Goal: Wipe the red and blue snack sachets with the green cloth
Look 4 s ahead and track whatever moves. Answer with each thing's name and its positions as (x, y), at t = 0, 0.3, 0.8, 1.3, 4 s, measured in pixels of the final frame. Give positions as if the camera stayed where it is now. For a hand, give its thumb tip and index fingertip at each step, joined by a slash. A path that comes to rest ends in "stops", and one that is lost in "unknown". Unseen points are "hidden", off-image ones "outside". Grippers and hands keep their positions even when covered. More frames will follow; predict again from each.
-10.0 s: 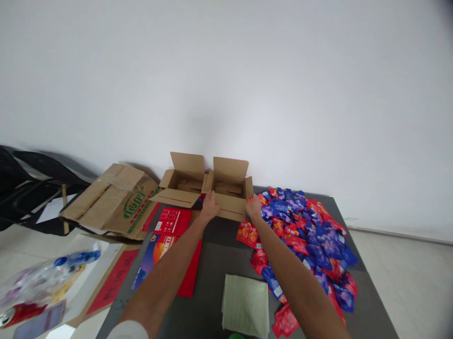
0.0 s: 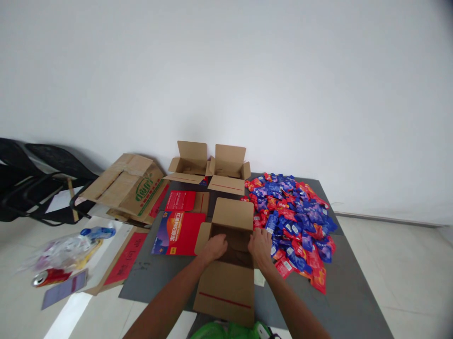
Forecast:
cardboard box with red printed sides: (230, 250) (229, 249) (228, 248) (228, 246) (185, 213)
flattened red and blue printed carton: (181, 226) (181, 226) (180, 226) (180, 225) (173, 266)
left hand: (224, 240)/(226, 236) (210, 232)/(215, 225) (193, 241)/(193, 227) (197, 238)/(199, 227) (164, 207)/(162, 203)
right hand: (254, 236)/(255, 231) (247, 239)/(247, 226) (221, 240)/(218, 232) (230, 242)/(227, 234) (207, 199)/(205, 198)

